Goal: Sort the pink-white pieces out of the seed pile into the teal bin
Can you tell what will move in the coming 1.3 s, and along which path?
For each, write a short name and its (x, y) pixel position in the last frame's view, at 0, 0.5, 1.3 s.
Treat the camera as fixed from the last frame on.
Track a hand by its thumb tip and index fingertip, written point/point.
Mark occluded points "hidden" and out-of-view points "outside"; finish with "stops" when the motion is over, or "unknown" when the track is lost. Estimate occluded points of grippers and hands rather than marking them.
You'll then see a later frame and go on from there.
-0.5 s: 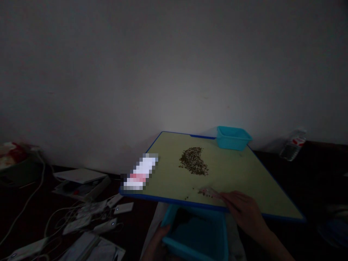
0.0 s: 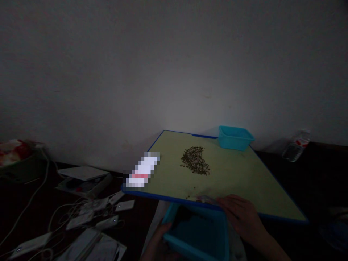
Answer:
pink-white patterned card: (207, 199) (210, 192) (210, 184)
right hand: (224, 206)/(213, 204) (223, 194)/(216, 193) (219, 185)/(216, 185)

